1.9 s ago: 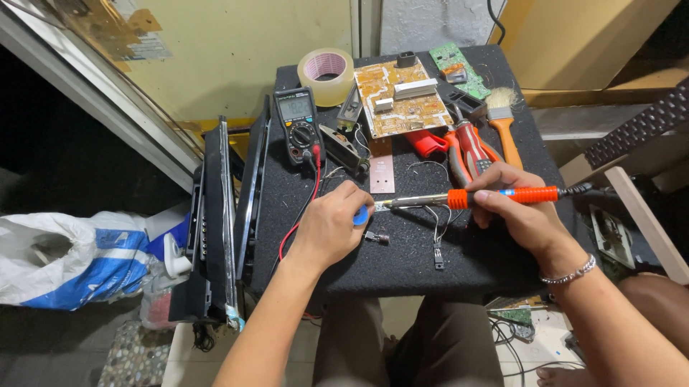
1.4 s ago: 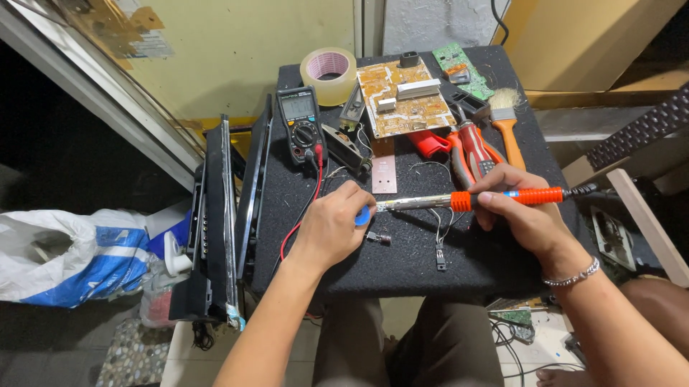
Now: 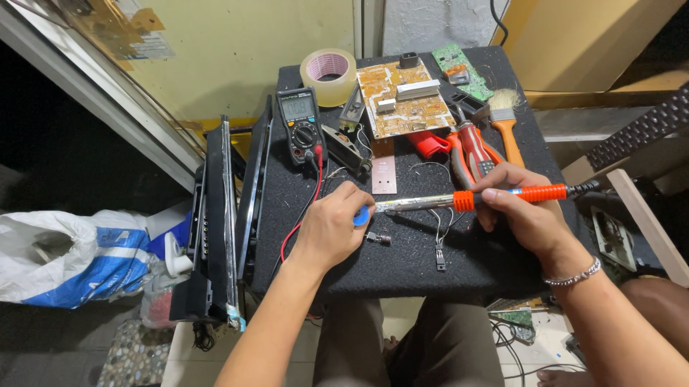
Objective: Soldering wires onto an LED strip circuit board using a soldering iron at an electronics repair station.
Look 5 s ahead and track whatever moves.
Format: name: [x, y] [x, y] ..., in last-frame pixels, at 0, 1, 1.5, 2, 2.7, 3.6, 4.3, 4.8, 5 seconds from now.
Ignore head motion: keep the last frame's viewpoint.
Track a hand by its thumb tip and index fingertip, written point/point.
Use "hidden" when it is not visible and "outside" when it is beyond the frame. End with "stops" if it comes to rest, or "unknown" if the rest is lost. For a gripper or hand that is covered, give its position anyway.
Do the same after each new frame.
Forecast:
orange-handled soldering iron: [477, 199] [475, 200] [473, 198] [475, 198] [486, 192] [490, 192] [532, 172] [587, 150] [558, 118]
blue solder wire spool: [361, 216] [362, 215] [360, 216] [360, 216] [292, 181] [298, 182] [291, 179] stops
long green circuit strip with wires: [386, 209] [386, 209] [386, 209] [386, 209] [386, 209] [386, 209] [387, 207] [375, 108] [398, 66]
left hand: [369, 207]/[367, 208] [368, 206]/[366, 208] [369, 206]/[367, 207] [370, 207]/[366, 209] [284, 172]/[280, 161] [312, 178]/[306, 173] [340, 222]/[338, 211] [336, 160]/[337, 146] [375, 115]/[373, 103]
right hand: [484, 196]/[479, 192] [482, 196]/[479, 193] [480, 196]/[477, 191] [481, 195]/[477, 191] [496, 185]/[487, 183] [500, 183]/[492, 184] [554, 162]/[530, 159] [621, 146]/[595, 137] [584, 112]/[565, 103]

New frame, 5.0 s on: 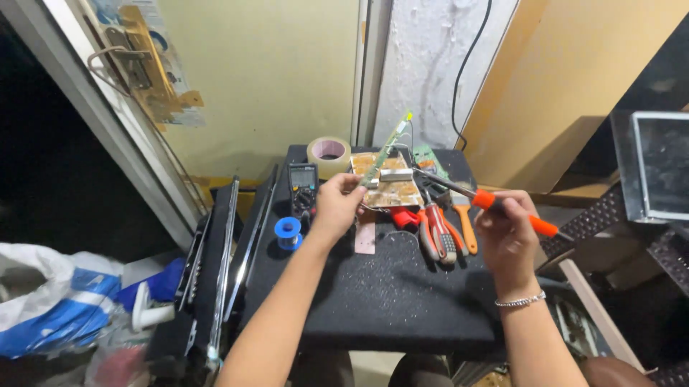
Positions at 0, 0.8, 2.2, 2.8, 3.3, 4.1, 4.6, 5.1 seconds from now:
orange-handled soldering iron: [494, 204] [454, 183] [449, 185] [448, 185] [447, 184] [449, 186] [451, 186] [468, 184]
long green circuit strip with wires: [383, 156] [385, 146] [387, 144] [386, 144] [386, 145] [387, 145] [385, 143] [368, 133]
left hand: [364, 188]/[363, 179] [360, 180]/[365, 173] [362, 178]/[367, 171] [361, 178]/[366, 171] [362, 177]/[366, 167] [362, 176]/[367, 166] [361, 176]/[365, 166] [349, 170]/[351, 160]
right hand: [510, 201]/[498, 195] [473, 178]/[456, 174] [462, 181]/[451, 176] [460, 182]/[451, 177] [459, 180]/[449, 177] [462, 181]/[451, 178] [464, 181]/[452, 179] [483, 177]/[468, 176]

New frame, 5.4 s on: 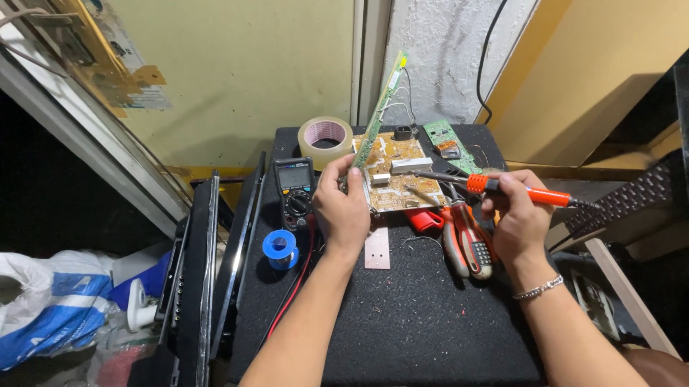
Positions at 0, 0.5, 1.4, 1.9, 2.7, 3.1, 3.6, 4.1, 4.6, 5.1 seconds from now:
long green circuit strip with wires: [376, 121] [392, 128] [403, 131] stops
left hand: [352, 170]/[354, 158] [376, 176]/[368, 159] [381, 178]/[376, 160] stops
right hand: [501, 175]/[490, 178] [519, 174]/[500, 172] [508, 176]/[490, 169] [507, 177]/[489, 170] [510, 175]/[492, 168] [508, 177]/[490, 170] [519, 175]/[498, 169] [517, 174]/[496, 168] [512, 176]/[492, 169] [511, 175]/[491, 169]

